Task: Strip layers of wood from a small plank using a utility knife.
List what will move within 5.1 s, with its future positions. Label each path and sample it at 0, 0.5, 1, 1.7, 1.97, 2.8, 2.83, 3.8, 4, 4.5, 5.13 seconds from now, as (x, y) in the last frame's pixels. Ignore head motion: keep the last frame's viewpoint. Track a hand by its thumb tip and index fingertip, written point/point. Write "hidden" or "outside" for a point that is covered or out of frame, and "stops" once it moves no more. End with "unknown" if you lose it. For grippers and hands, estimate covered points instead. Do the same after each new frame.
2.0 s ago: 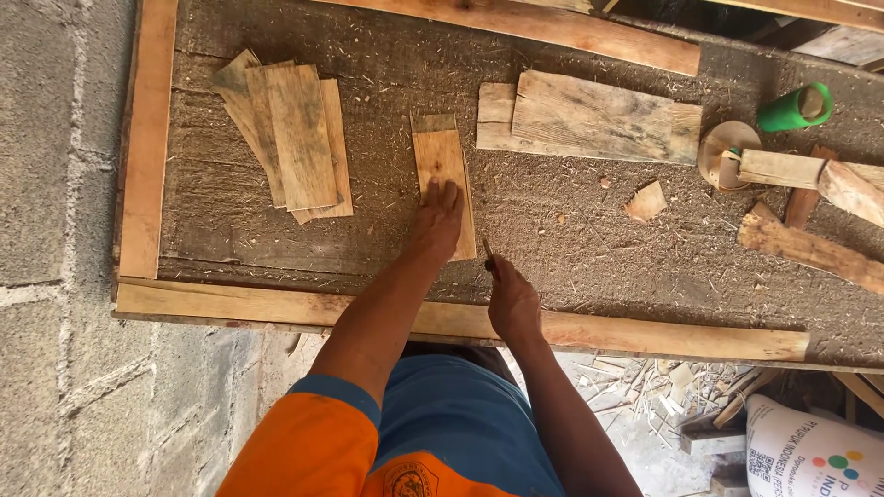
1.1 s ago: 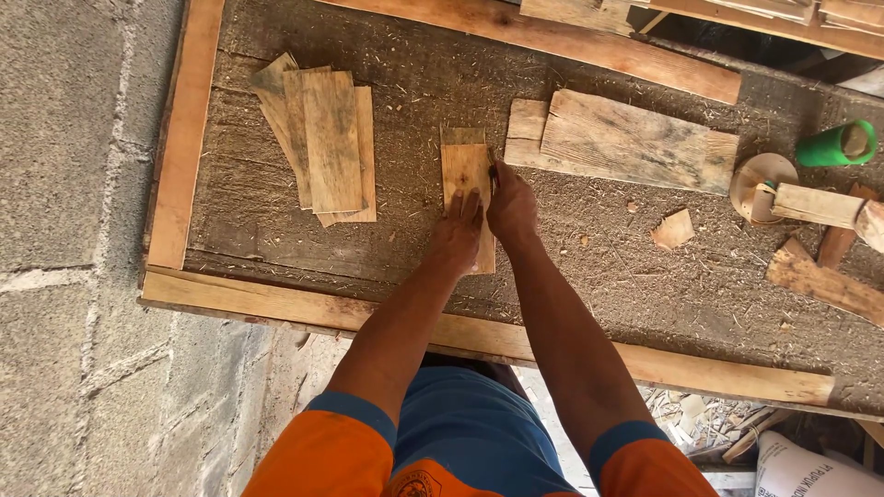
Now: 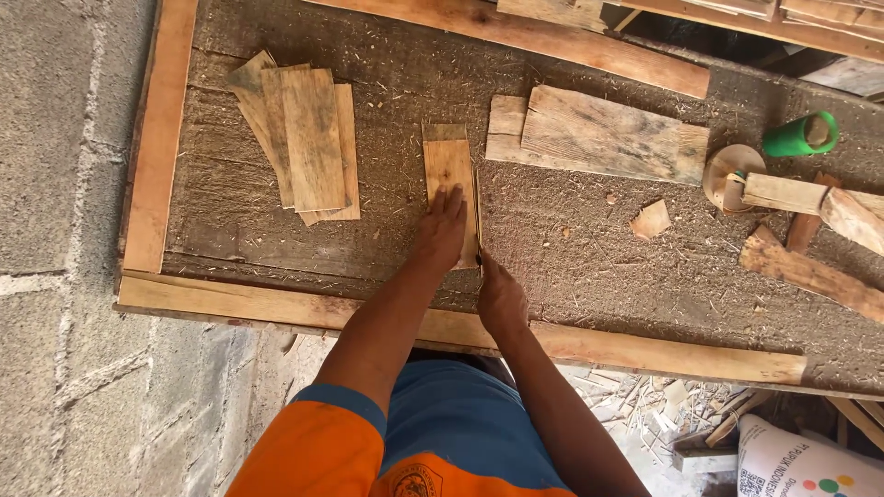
red utility knife: (481, 260) (498, 273) (546, 247) (535, 267) stops
thin wood sliver: (478, 214) (487, 218) (527, 211) (547, 216) (577, 230) (586, 182) (584, 195) (641, 191) (652, 195) (642, 191) (637, 207)
left hand: (444, 243)/(463, 196) (439, 243)/(462, 198) (445, 256)/(461, 197) (446, 262)/(456, 198) stops
right hand: (488, 283)/(483, 250) (504, 285)/(505, 261) (552, 269)/(549, 242) (570, 258)/(571, 246) (588, 254)/(595, 247) (590, 209)/(593, 213) (584, 214)/(585, 219) (633, 227)/(636, 231) (631, 230)/(671, 217) (617, 239)/(653, 221) (643, 242)/(647, 233)

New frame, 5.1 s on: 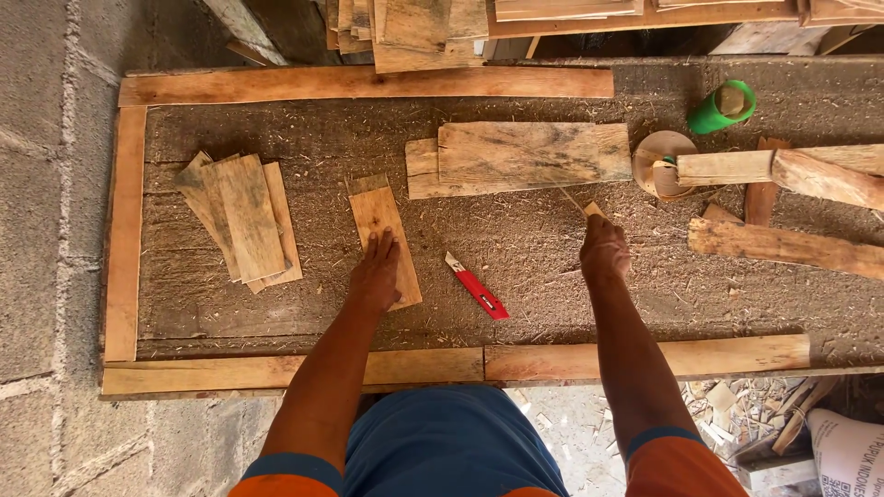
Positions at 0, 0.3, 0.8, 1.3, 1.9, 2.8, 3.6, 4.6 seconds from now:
red utility knife: (477, 287) (477, 287) (477, 287) (477, 287) (470, 273) (482, 285) (482, 285) (492, 255)
small layered wooden plank: (385, 243) (384, 242) (382, 241) (381, 236) (390, 236) (394, 237) (398, 235) (451, 245)
thin wood sliver: (576, 204) (623, 298) (704, 460) hidden hidden hidden hidden hidden
small angular wood chip: (595, 214) (628, 230) (669, 444) (670, 404) hidden hidden hidden hidden
left hand: (398, 301)/(395, 238) (398, 301)/(395, 238) (393, 298)/(393, 236) (394, 294)/(391, 231) (401, 292)/(402, 236) (382, 265)/(368, 250) (397, 255)/(382, 251) (419, 241)/(441, 224)
right hand: (595, 237)/(598, 227) (634, 239)/(637, 232) (656, 431)/(662, 443) (653, 409)/(656, 418) (461, 286)/(458, 275) (416, 282)/(412, 257) (418, 288)/(417, 256) (490, 257)/(498, 249)

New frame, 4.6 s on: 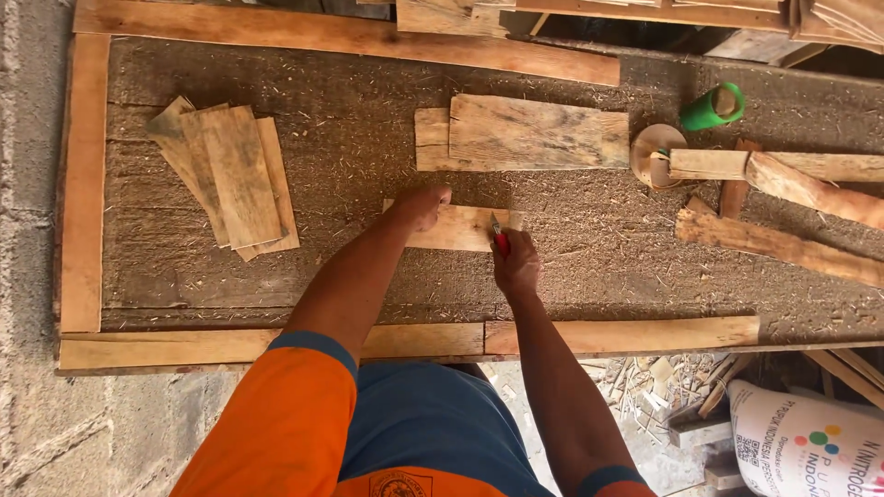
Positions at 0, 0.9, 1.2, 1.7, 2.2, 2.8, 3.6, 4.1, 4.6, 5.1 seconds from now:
red utility knife: (501, 240) (513, 233) (520, 235) (520, 235) (516, 237) (525, 240) (506, 229) (508, 232) (508, 248) (501, 263)
left hand: (421, 220)/(443, 203) (389, 228)/(367, 207) (387, 229)/(369, 210) (385, 230)/(371, 216) (437, 233)/(441, 236) (464, 257)/(489, 229) (467, 252)/(496, 229) (463, 258)/(495, 231) (466, 255)/(494, 230) (475, 248)/(479, 241)
right hand: (494, 241)/(502, 234) (500, 236)/(515, 229) (504, 240)/(521, 234) (503, 240)/(513, 239) (503, 240)/(515, 240) (524, 240)/(524, 230) (507, 241)/(507, 227) (514, 246)/(507, 233) (512, 261)/(507, 245) (509, 280)/(502, 262)

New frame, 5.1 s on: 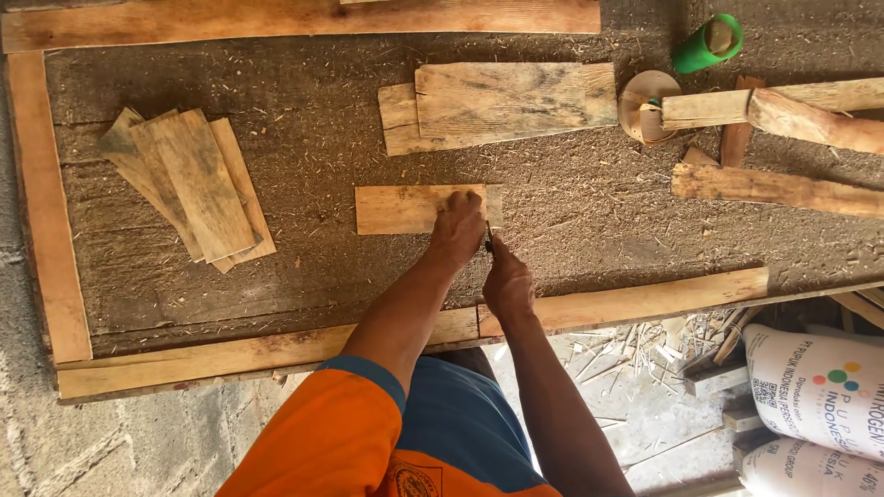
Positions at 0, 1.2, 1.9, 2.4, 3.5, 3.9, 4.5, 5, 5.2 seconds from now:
red utility knife: (489, 244) (486, 208) (488, 223) (488, 248) (484, 214) (487, 225) (494, 256) (484, 214) (483, 214)
left hand: (463, 229)/(466, 220) (464, 227)/(475, 209) (463, 238)/(475, 231) (461, 236)/(465, 232) (460, 237)/(470, 220) (456, 241)/(465, 241) (456, 236)/(461, 229) (462, 232)/(474, 221) (461, 234)/(472, 226)
right hand: (500, 259)/(492, 240) (491, 215)/(490, 205) (499, 239)/(489, 225) (497, 263)/(486, 244) (490, 225)/(489, 208) (494, 235)/(486, 224) (499, 266)/(492, 250) (490, 226)/(490, 211) (487, 230)/(490, 208)

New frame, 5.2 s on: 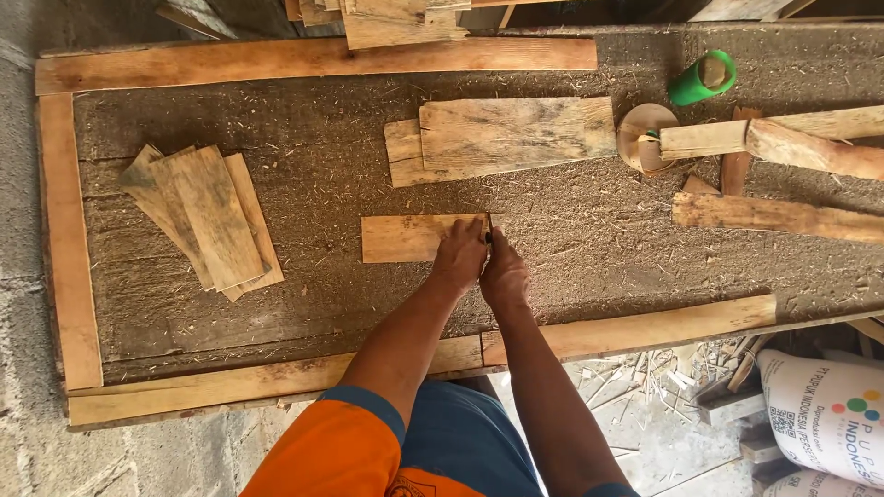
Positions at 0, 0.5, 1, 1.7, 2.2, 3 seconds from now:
red utility knife: (489, 237) (491, 242) (547, 263) (568, 280) stops
small layered wooden plank: (431, 237) (430, 238) (434, 235) (440, 248) (439, 257) (431, 265)
left hand: (468, 257)/(478, 249) (462, 264)/(474, 259) (463, 253)/(473, 239) (400, 259)/(377, 232) (388, 258)/(352, 230) (362, 260)/(356, 253)
right hand: (493, 253)/(496, 232) (499, 253)/(492, 243) (546, 275)/(551, 277) (504, 225)/(505, 240) (503, 233)/(495, 234) (505, 242)/(500, 240)

